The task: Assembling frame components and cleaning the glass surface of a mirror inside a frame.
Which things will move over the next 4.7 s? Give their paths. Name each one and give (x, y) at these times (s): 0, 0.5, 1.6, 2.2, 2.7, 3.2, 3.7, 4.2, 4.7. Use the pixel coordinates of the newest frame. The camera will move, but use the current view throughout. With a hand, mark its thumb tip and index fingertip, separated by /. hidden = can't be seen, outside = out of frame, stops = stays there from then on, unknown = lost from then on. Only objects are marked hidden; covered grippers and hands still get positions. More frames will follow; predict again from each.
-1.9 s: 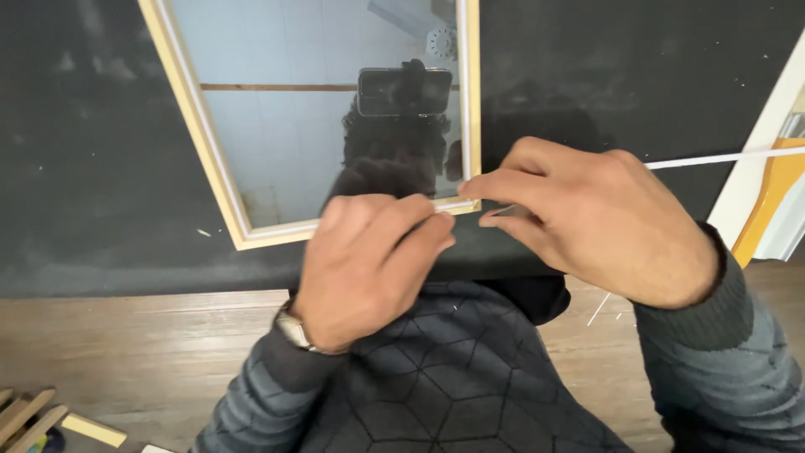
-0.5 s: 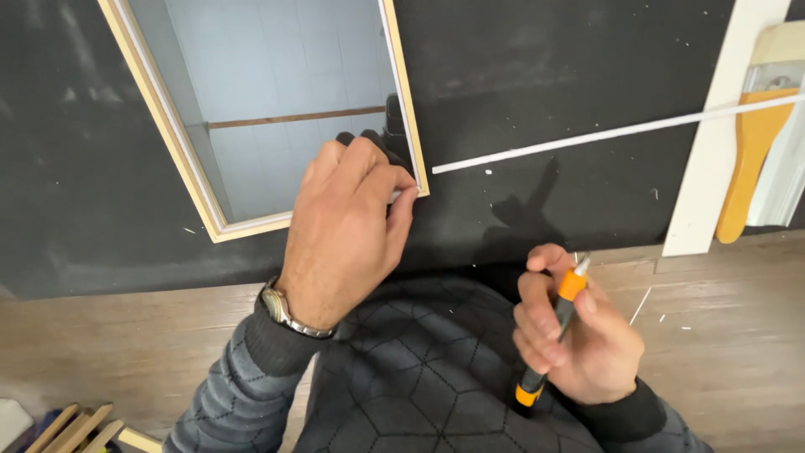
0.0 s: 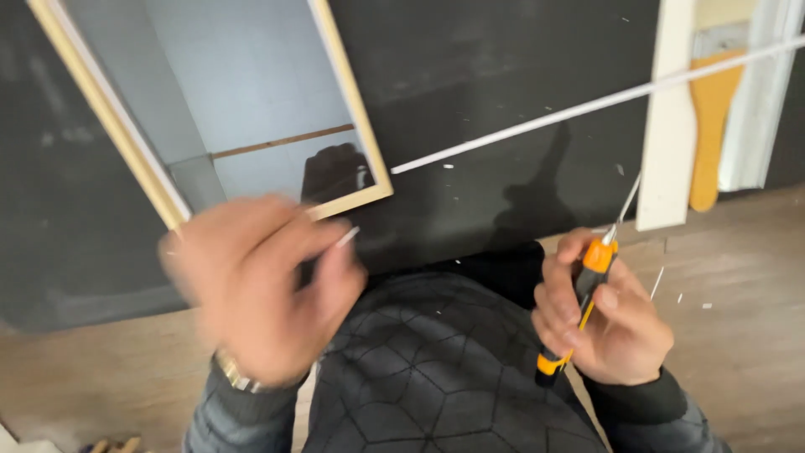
short white strip: (342, 240) (441, 229) (489, 185) (500, 199) (501, 197) (500, 198) (497, 199) (485, 201) (477, 221)
orange and black utility knife: (579, 302) (704, 265) (674, 253) (666, 245) (670, 241) (665, 242) (671, 239) (718, 253) (727, 119)
left hand: (342, 245)/(327, 237) (477, 225)/(521, 200) (556, 207)/(594, 177) (556, 202)/(594, 176) (552, 204)/(592, 177) (552, 206)/(591, 178) (551, 205)/(589, 177) (543, 202)/(580, 175) (517, 218)/(558, 173)
right hand: (615, 292)/(569, 256) (653, 278)/(655, 250) (612, 293)/(637, 252) (589, 299)/(603, 249) (590, 302)/(604, 249) (586, 302)/(598, 247) (592, 305)/(610, 241) (624, 314)/(640, 252) (663, 164)/(683, 109)

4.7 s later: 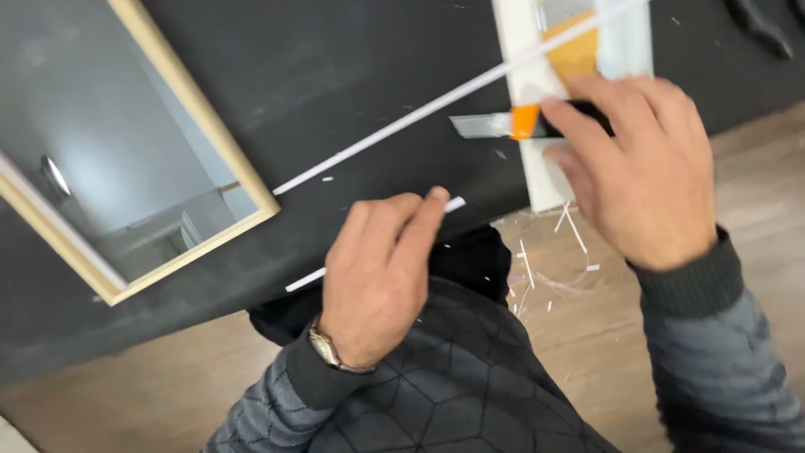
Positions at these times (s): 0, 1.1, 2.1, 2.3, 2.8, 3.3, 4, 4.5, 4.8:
wooden frame with glass: (101, 132) (101, 132) (101, 132) (101, 132) (101, 132) (101, 132) (115, 133) (118, 136) (137, 134)
short white strip: (374, 245) (256, 237) (192, 267) (200, 266) (198, 267) (210, 265) (240, 259) (242, 258) (242, 266)
orange and black utility knife: (553, 121) (596, 108) stops
left hand: (416, 235)/(436, 188) (161, 305)/(95, 283) (294, 243)/(275, 227) (292, 240)/(284, 221) (304, 228)/(283, 213) (127, 302)/(71, 296) (143, 260)/(98, 226) (146, 248)/(108, 228) (99, 178)/(68, 167)
right hand: (559, 155)/(553, 101) (314, 202)/(287, 194) (311, 217)/(290, 205) (309, 211)/(300, 203) (303, 216)/(302, 204) (323, 224)/(303, 170) (307, 190)/(298, 130) (307, 192)/(291, 132) (313, 197)/(294, 142)

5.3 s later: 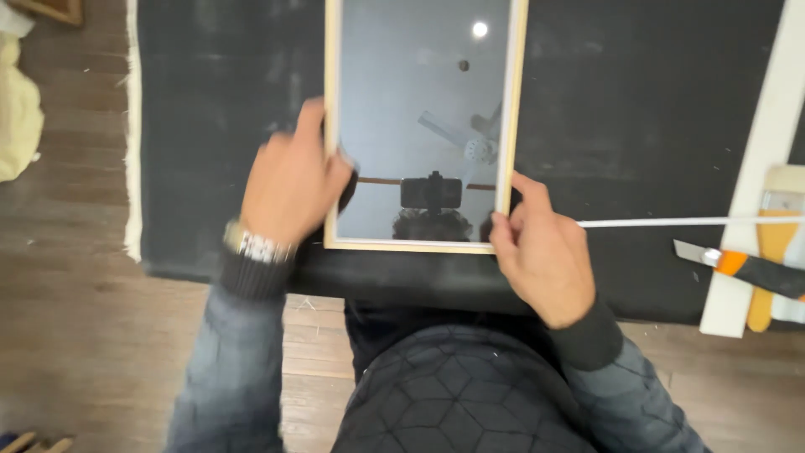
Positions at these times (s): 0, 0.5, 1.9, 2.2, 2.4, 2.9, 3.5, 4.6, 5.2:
wooden frame with glass: (425, 111) (403, 97) (407, 109) stops
short white strip: (415, 243) (405, 231) (399, 242) stops
long thin white strip: (729, 220) (670, 220) hidden outside outside hidden hidden hidden outside
orange and black utility knife: (752, 271) (752, 271) (752, 271) (752, 271) (752, 271) (752, 271) outside hidden hidden
flat wooden-handled brush: (775, 242) (775, 242) (775, 242) (775, 242) (775, 242) (775, 242) (775, 242) (741, 24) (291, 43)
left hand: (343, 152)/(325, 104) (322, 211)/(309, 165) (312, 233)/(299, 183) (315, 234)/(307, 188) (320, 231)/(309, 184) (306, 205)/(294, 157) (305, 196)/(293, 153) (259, 214)/(236, 193) (249, 218)/(223, 203)
right hand: (497, 218)/(511, 176) (594, 224)/(611, 204) unknown

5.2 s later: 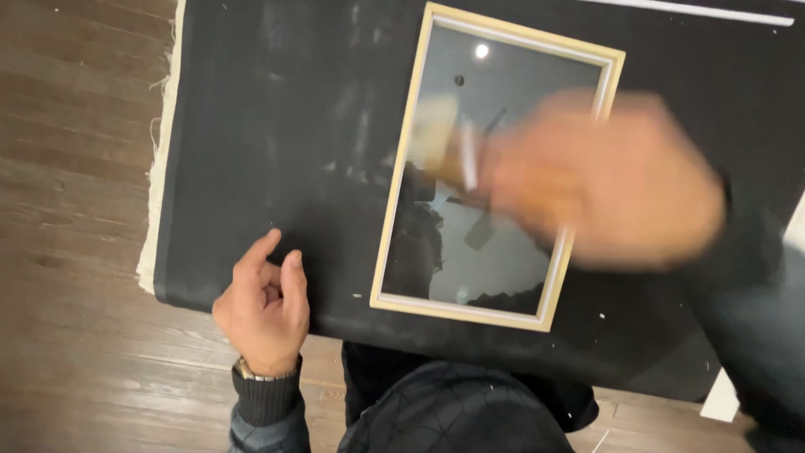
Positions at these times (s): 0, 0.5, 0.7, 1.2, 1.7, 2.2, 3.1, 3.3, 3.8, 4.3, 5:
flat wooden-handled brush: (516, 170) (567, 314) (628, 78) (533, 35) (616, 41) (635, 163) (651, 339) (613, 293) (597, 311) (595, 303) (611, 261)
left hand: (293, 251)/(271, 234) (297, 248)/(276, 230) (292, 248)/(273, 231) (290, 243)/(272, 228) (289, 240)/(271, 226) (283, 233)/(268, 221) (278, 224)/(264, 217) (276, 223)/(265, 215) stops
right hand: (520, 202)/(508, 175) (611, 294)/(586, 281) (646, 135)/(629, 113) (546, 53)/(532, 36) (680, 85)/(647, 76) (693, 148)/(677, 128) (672, 314)/(636, 308) (670, 271)/(650, 247) (661, 293)/(638, 276) (606, 257)/(593, 246) (632, 226)/(614, 235)

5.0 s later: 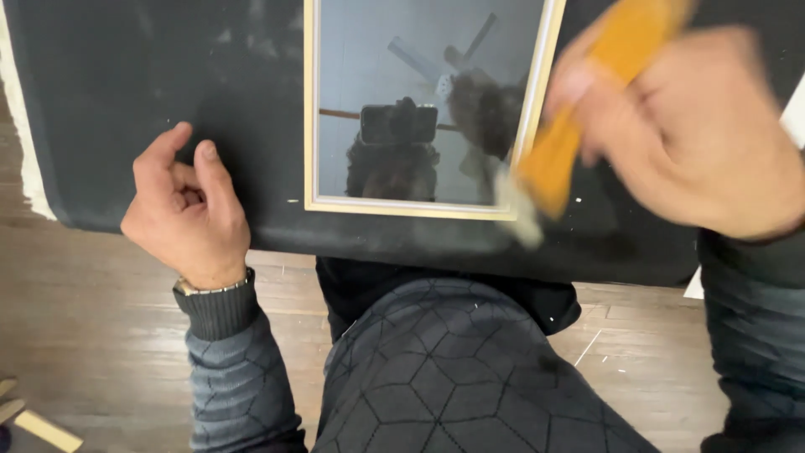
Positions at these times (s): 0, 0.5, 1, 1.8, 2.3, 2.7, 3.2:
wooden frame with glass: (425, 78) (425, 78) (437, 90) (457, 109) (464, 57) (439, 50) (439, 62)
flat wooden-handled brush: (572, 126) (614, 314) (545, 331) (663, 315) (650, 259) (610, 226) (596, 227)
left hand: (198, 152)/(183, 140) (267, 38)/(273, 17) unknown
right hand: (600, 75)/(582, 98) (586, 213)/(595, 265) (571, 242)/(557, 294) outside/(742, 285) outside/(743, 215) (747, 134)/(676, 184) (717, 138)/(655, 185)

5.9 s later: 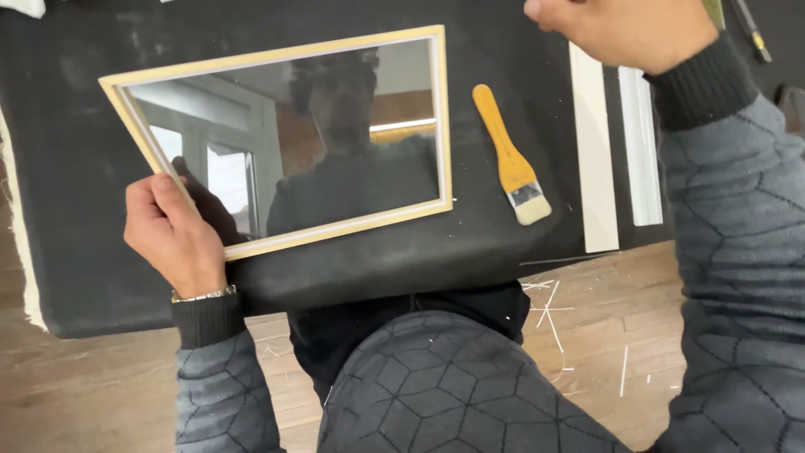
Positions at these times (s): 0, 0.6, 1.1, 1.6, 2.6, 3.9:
wooden frame with glass: (302, 141) (305, 158) (277, 152) (298, 146) (315, 152) (309, 168)
white cloth: (37, 10) (37, 10) hidden hidden (428, 221) (429, 252)
left hand: (161, 177)/(177, 185) (160, 200)/(171, 206) (162, 192)/(166, 201) (162, 182)/(175, 191) (184, 185)/(196, 196) (185, 190)/(199, 204)
right hand: (537, 12)/(551, 15) (256, 1)/outside unknown

